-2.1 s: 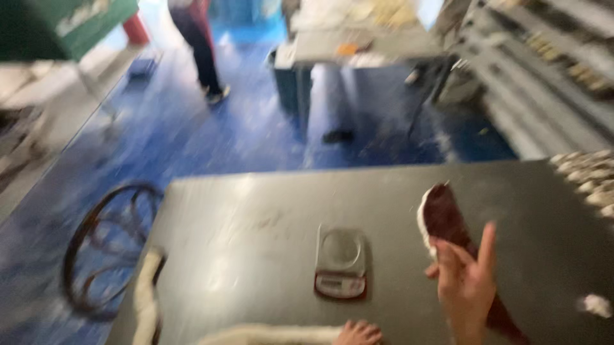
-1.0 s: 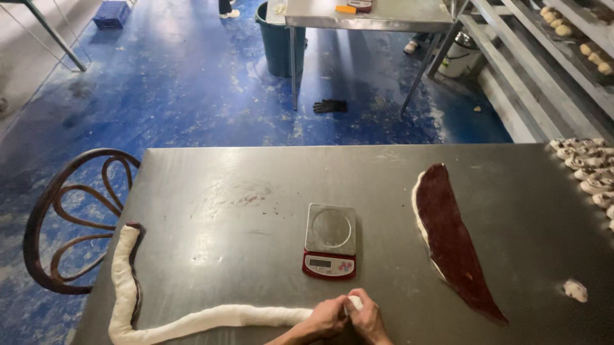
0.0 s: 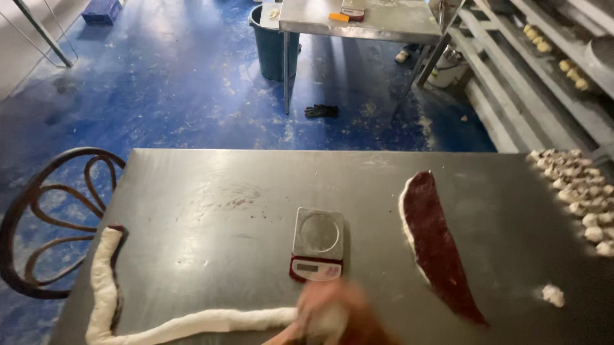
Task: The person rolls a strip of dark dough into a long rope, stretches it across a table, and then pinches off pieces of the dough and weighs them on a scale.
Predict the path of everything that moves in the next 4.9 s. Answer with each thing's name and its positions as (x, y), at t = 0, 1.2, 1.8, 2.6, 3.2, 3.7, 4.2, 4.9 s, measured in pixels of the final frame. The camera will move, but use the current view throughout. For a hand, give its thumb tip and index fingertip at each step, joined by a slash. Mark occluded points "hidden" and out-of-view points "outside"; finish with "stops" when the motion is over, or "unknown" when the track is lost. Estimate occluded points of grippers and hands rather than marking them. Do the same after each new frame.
long rolled dough rope: (168, 329) (176, 307) (165, 334) (161, 329) (165, 326) (161, 330) stops
red digital kitchen scale: (318, 244) (318, 244) (318, 244) (318, 244) (318, 244) (318, 244) (318, 244) (333, 256)
swirled dough piece: (329, 319) (319, 236) stops
left hand: (333, 317)/(330, 302) (332, 310)/(338, 296) (325, 335)/(331, 314) (320, 318)/(316, 291) (322, 320)/(322, 304) (325, 338)/(316, 291) (315, 314)/(307, 290) (316, 284)/(307, 282)
right hand: (319, 316)/(303, 306) (351, 272)/(345, 266) (356, 264)/(352, 257) (329, 246)/(332, 245) (326, 309)/(328, 308) (315, 242)/(325, 225) (315, 257)/(324, 234) (360, 282)/(365, 275)

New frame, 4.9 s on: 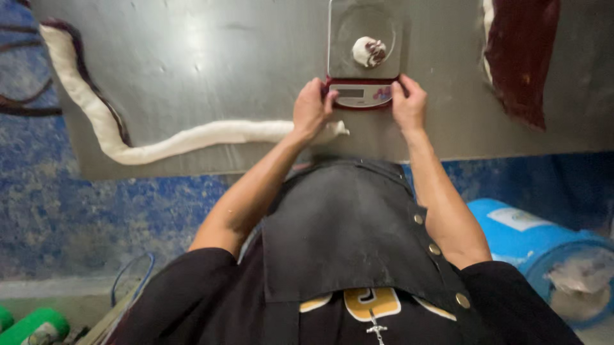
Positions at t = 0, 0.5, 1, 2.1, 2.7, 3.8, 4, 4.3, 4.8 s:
long rolled dough rope: (158, 150) (169, 121) (221, 127) (168, 151) (168, 150) (237, 137) (191, 142) (159, 163) (149, 165)
red digital kitchen scale: (364, 53) (372, 69) stops
swirled dough piece: (369, 52) (369, 52) (369, 52) (369, 52) (369, 52) (489, 67) outside (587, 45) (587, 45)
left hand: (336, 91)/(323, 88) (341, 120)/(333, 106) (330, 132)/(324, 117) (333, 143)/(323, 127) (336, 139)/(325, 122) (326, 134)/(325, 119) (321, 150)/(317, 131) (322, 139)/(323, 134) (322, 125)/(321, 99)
right hand: (393, 85)/(401, 75) (421, 97)/(419, 91) (412, 70)/(410, 62) (404, 56)/(407, 44) (451, 35)/(451, 21) (530, 91)/(524, 88) outside (323, 134)/(328, 116) (324, 103)/(325, 107)

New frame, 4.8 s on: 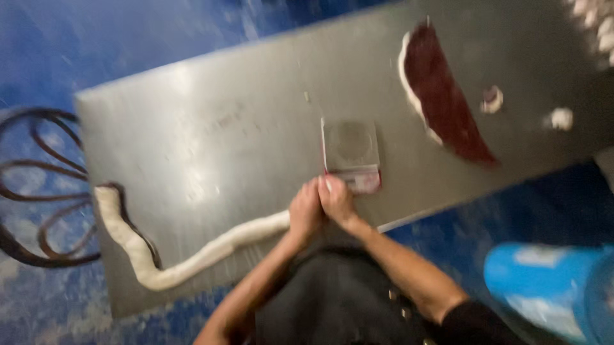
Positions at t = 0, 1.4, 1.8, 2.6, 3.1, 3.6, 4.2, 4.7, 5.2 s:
long rolled dough rope: (187, 269) (195, 256) (190, 254) (200, 248) (200, 249) (196, 245) (173, 263) (195, 242) (193, 247)
swirled dough piece: (329, 184) (343, 140) (343, 140) (343, 140) (358, 123) hidden hidden hidden hidden
swirled dough piece: hidden hidden hidden hidden hidden hidden (347, 277) (338, 141) (338, 141)
left hand: (324, 201)/(318, 182) (334, 210)/(329, 205) (321, 209)/(306, 183) (335, 216)/(324, 182) (320, 212)/(315, 200) (333, 193)/(326, 182) (324, 200)/(321, 201) (320, 208)/(314, 198) (330, 212)/(321, 191)
right hand: (321, 182)/(322, 186) (364, 158)/(360, 155) (336, 162)/(338, 147) (366, 126)/(365, 128) (354, 130)/(358, 113) unknown

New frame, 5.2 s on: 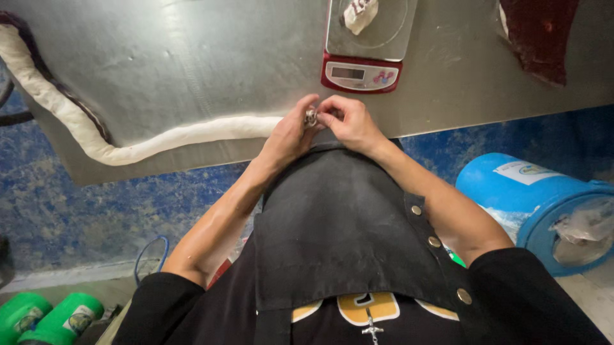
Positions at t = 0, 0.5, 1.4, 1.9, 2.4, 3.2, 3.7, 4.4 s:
long rolled dough rope: (134, 152) (132, 157) (135, 155) (123, 158) (124, 166) (137, 127) (133, 124) (135, 122)
swirled dough piece: (360, 14) (360, 14) (360, 14) (349, 8) (424, 7) (605, 6) stops
swirled dough piece: hidden hidden hidden hidden hidden (354, 107) (367, 12) (367, 12)
left hand: (322, 126)/(315, 95) (315, 127)/(319, 118) (310, 125)/(319, 116) (287, 142)/(280, 101) (311, 121)/(299, 107) (345, 112)/(339, 101) (323, 111)/(319, 89) (329, 121)/(335, 107)
right hand: (320, 116)/(320, 112) (327, 105)/(324, 101) (327, 96)/(328, 103) (339, 8)/outside outside (348, 91)/(348, 96) (363, 55)/(365, 43) (338, 110)/(338, 106)

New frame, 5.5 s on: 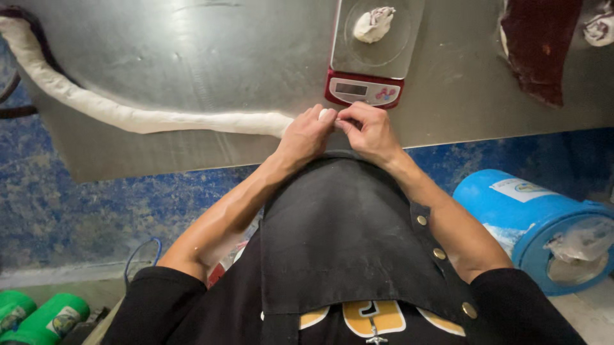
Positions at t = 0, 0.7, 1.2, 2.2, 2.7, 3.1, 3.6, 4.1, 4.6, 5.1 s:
swirled dough piece: hidden hidden hidden hidden hidden hidden (343, 100) (363, 42) stops
left hand: (331, 126)/(334, 116) (329, 119)/(316, 81) (338, 120)/(344, 110) (329, 132)/(337, 120) (333, 145)/(334, 96) (333, 124)/(330, 112) (337, 112)/(326, 98) (312, 116)/(311, 85) (321, 138)/(312, 129) (314, 118)/(309, 101)
right hand: (338, 121)/(339, 118) (339, 102)/(341, 86) (364, 98)/(364, 92) (348, 120)/(348, 120) (353, 30)/outside unknown

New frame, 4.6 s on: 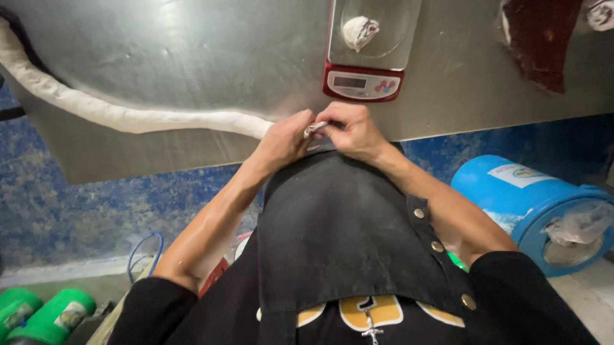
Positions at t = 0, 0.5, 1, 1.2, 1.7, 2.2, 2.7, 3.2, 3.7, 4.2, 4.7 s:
left hand: (320, 133)/(311, 124) (313, 113)/(306, 95) (321, 122)/(313, 96) (317, 138)/(319, 123) (311, 114)/(303, 77) (312, 126)/(305, 95) (320, 118)/(323, 110) (313, 121)/(301, 75) (326, 125)/(328, 112) (294, 135)/(295, 106) (318, 99)/(307, 84)
right hand: (317, 125)/(312, 123) (352, 61)/(372, 20) (323, 117)/(324, 109) (322, 128)/(323, 123) (356, 65)/(372, 30) (313, 124)/(314, 110) (373, 70)/(371, 72) (324, 110)/(324, 96) (379, 79)/(370, 92) (354, 30)/outside (412, 14)/outside

